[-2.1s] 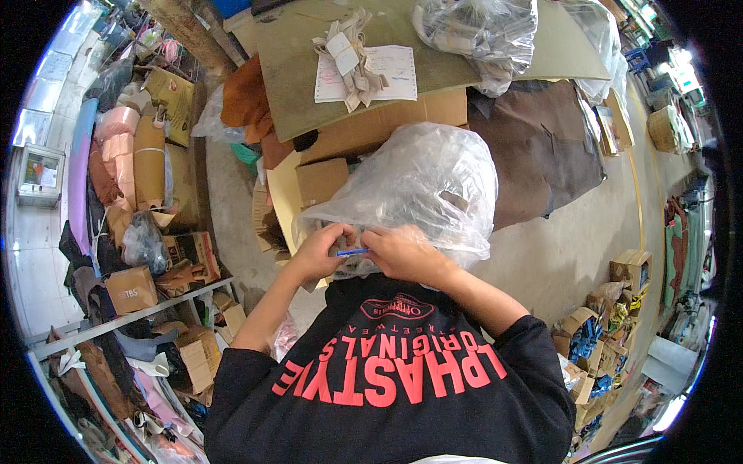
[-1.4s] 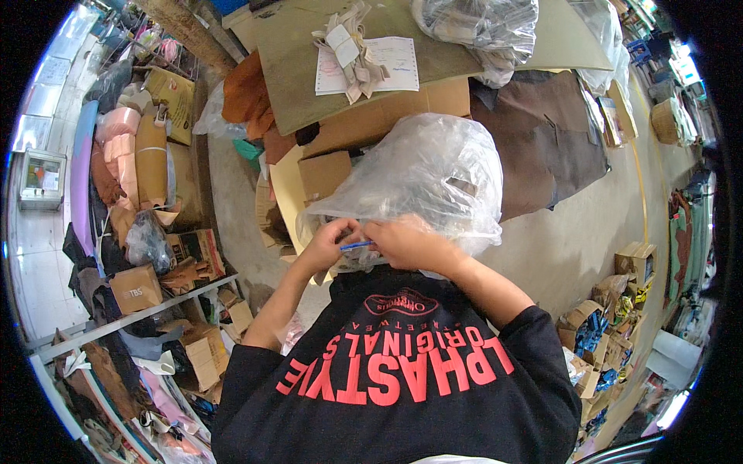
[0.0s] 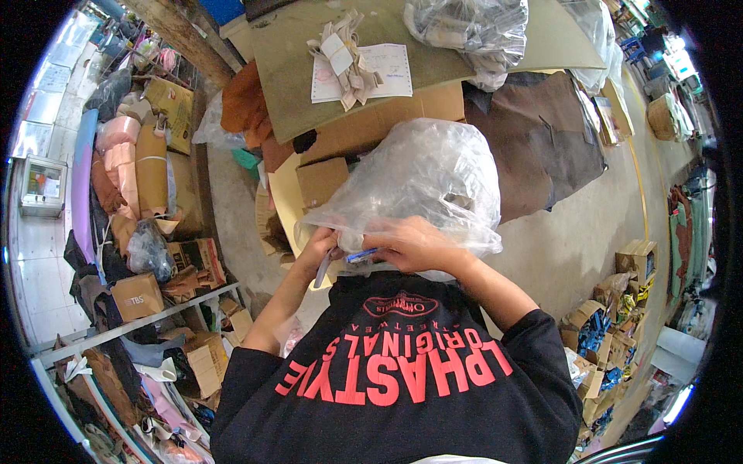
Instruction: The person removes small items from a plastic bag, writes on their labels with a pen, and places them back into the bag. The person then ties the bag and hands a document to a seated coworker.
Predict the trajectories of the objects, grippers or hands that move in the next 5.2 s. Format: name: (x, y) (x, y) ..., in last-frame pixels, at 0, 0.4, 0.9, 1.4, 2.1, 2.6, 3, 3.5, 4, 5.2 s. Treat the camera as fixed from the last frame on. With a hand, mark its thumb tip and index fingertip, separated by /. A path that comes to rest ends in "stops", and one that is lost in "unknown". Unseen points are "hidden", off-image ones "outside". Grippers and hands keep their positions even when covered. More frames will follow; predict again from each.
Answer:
large clear plastic bag: (420, 191) (415, 194) (415, 193) (406, 195) (405, 198) (406, 194) (403, 193) (403, 194) (405, 194) (410, 178)
blue ballpoint pen: (363, 254) (366, 243) (374, 239) (404, 223) (381, 226) (369, 227) (367, 239) (366, 241) (402, 210) (369, 191)
white paper tag with handwriting: (322, 270) (314, 281) (295, 272) (274, 260) hidden hidden hidden hidden hidden (319, 304)
bundle of black strips with white label: hidden hidden hidden hidden hidden hidden hidden hidden (360, 216) (339, 227)
left hand: (341, 229)/(347, 224) (349, 233)/(351, 223) (330, 232)/(329, 221) (273, 220)/(281, 209) (320, 238)/(322, 212) (324, 246)/(339, 230) (322, 244)/(339, 214) (310, 244)/(327, 209) (300, 239)/(323, 197) (328, 224)/(347, 194)
right hand: (379, 255)/(368, 245) (381, 247)/(370, 224) (387, 249)/(380, 221) (416, 232)/(400, 218) (411, 213)/(402, 190) (392, 225)/(385, 216) (374, 244)/(374, 217) (386, 242)/(386, 236) (419, 215)/(417, 201) (398, 225)/(385, 214)

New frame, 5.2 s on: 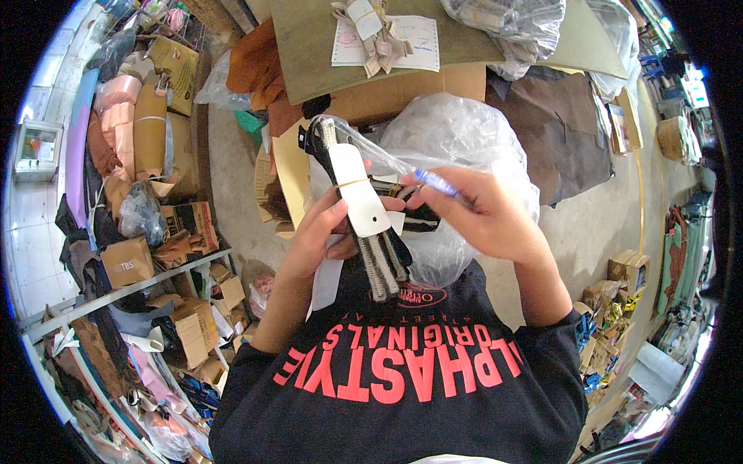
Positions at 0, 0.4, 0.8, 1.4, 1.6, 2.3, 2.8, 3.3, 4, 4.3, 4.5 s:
large clear plastic bag: (447, 157) (447, 157) (447, 157) (415, 175) (419, 144) stops
blue ballpoint pen: (395, 162) (422, 208) (502, 137) (457, 144) (441, 173) (435, 175) (536, 247) (518, 272) (490, 305) stops
white paper tag with handwriting: (326, 282) (336, 277) (348, 234) (347, 245) (347, 248) (402, 172) (421, 185) (442, 196) stops
bundle of black strips with white label: (359, 200) (368, 181) (468, 136) (450, 141) (455, 129) stops
left hand: (345, 195)/(365, 164) (365, 205)/(368, 144) (365, 179)/(391, 160) (381, 221)/(387, 197) (376, 196)/(391, 186) (337, 144)/(405, 115) (372, 137)/(441, 133) (411, 169)/(471, 143) (408, 177)/(460, 152) (409, 178)/(466, 153) (409, 178)/(467, 154)
right hand: (424, 203)/(408, 189) (405, 239)/(413, 155) (472, 173)/(476, 135) (453, 158)/(465, 132) (435, 183)/(440, 172) (413, 181)/(410, 186) (517, 199)/(476, 206) (513, 236)/(463, 240) (450, 243)/(440, 250) (456, 244)/(441, 250) (456, 239)/(443, 247)

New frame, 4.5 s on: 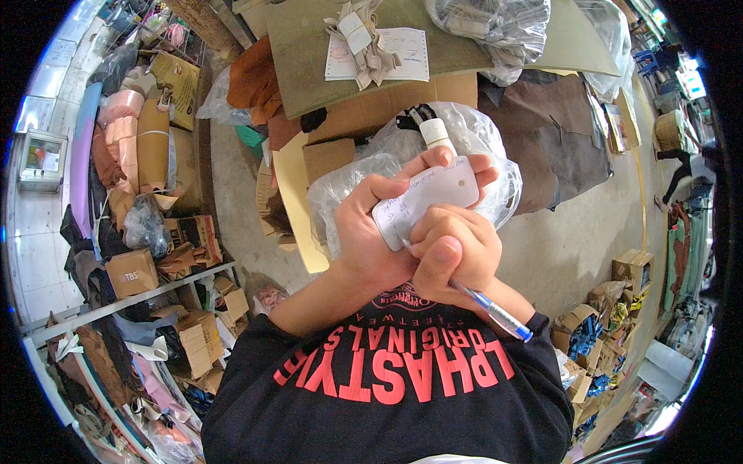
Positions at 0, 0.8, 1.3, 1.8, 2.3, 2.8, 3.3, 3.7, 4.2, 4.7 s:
blue ballpoint pen: (476, 298) (481, 296) (483, 292) (496, 281) (499, 280) (493, 282) (489, 280) (494, 277) (504, 274) (505, 270)
right hand: (435, 236)/(428, 247) (442, 233)/(436, 247) (438, 221)/(437, 243) (472, 220)/(446, 239) (480, 220)/(457, 237) (456, 218)/(449, 235) (463, 214)/(450, 230) (470, 210)/(453, 229) (476, 209)/(461, 228) (480, 205)/(462, 224)

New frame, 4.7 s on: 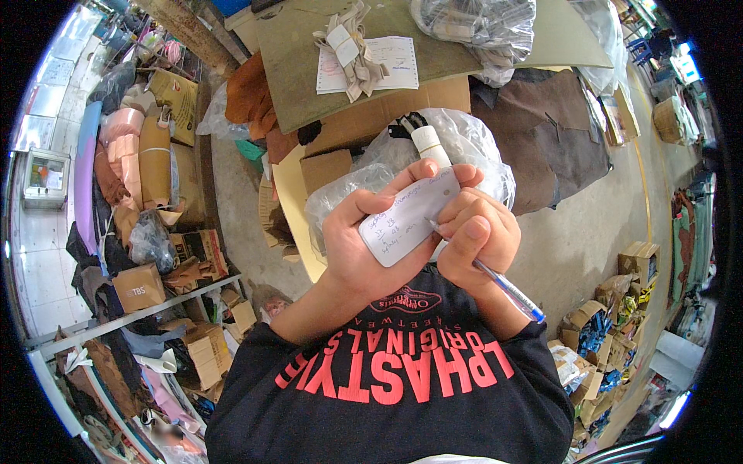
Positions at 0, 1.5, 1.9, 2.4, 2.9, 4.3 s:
large clear plastic bag: (395, 158) (395, 158) (395, 158) (395, 158) (395, 158) (400, 195)
blue ballpoint pen: (492, 275) (486, 279) (492, 274) (493, 267) (496, 266) (472, 216)
left hand: (378, 199)/(434, 167) (373, 201)/(430, 168) (378, 203)/(431, 169) (377, 198)/(427, 166) (377, 198)/(429, 165) (369, 248)/(380, 235)
right hand: (462, 212)/(450, 231) (461, 212)/(452, 231) (465, 207)/(455, 227) (469, 199)/(457, 219) (472, 200)/(458, 219) (436, 213)/(418, 206)

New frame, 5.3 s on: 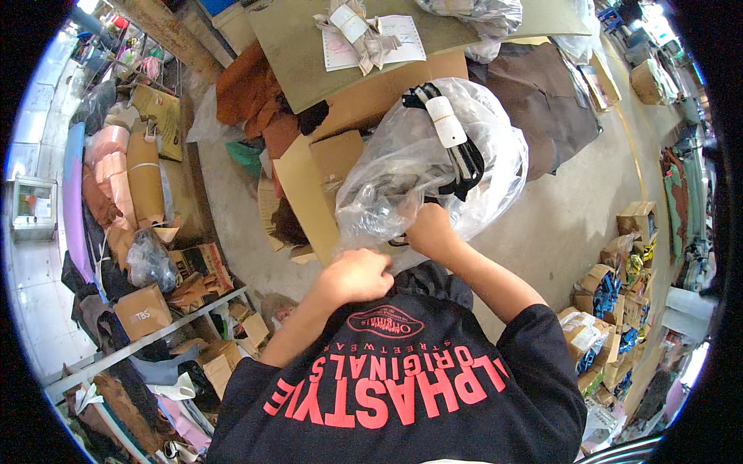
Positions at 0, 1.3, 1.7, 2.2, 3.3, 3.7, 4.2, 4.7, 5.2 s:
blue ballpoint pen: hidden (400, 196) (416, 183) (412, 174) (424, 213) (524, 183) (464, 290) (454, 312) (456, 314)
white paper tag with handwriting: hidden hidden hidden hidden (350, 179) (355, 211) (391, 228) (403, 237) (401, 242)
left hand: (382, 278)/(382, 268) (373, 196)/(368, 158) (395, 231)/(399, 198) (397, 215)/(404, 181) (340, 161)/(360, 131) (325, 184)/(378, 166) (354, 218)/(410, 179) (369, 234)/(426, 188) (367, 238)/(426, 197)
right hand: (410, 230)/(413, 227) (414, 203)/(420, 178) (424, 170)/(432, 160) (421, 155)/(428, 150) (453, 211)/(447, 206) (488, 159)/(472, 174) (444, 251)/(421, 267) (410, 262)/(415, 278) (409, 265)/(415, 283)

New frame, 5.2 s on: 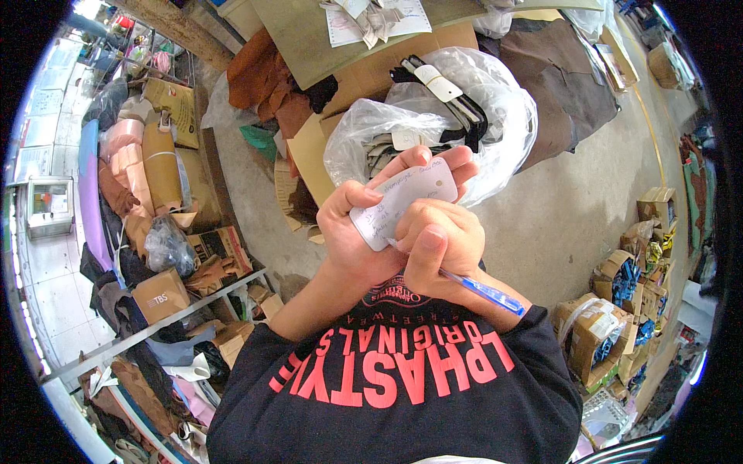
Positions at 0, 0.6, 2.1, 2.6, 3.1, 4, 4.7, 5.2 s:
blue ballpoint pen: (461, 281) (451, 286) (451, 195) (489, 185) (479, 265) (469, 289) (539, 228) (508, 255)
white paper tag with handwriting: (401, 201) (396, 202) (325, 200) (327, 203) (387, 212) (393, 219) (360, 205) (363, 199)
left hand: (364, 197)/(426, 154) (360, 201)/(421, 156) (298, 198)/(325, 152) (300, 200)/(329, 154) (348, 212)/(414, 147) (353, 218)/(431, 150) (323, 208)/(371, 141) (328, 198)/(374, 136)
right hand: (409, 225)/(418, 247) (403, 226)/(413, 247) (419, 177)/(420, 187) (469, 156)/(450, 183) (462, 232)/(432, 237) (424, 236)/(426, 255) (567, 183)/(504, 215) (527, 223)/(463, 230)

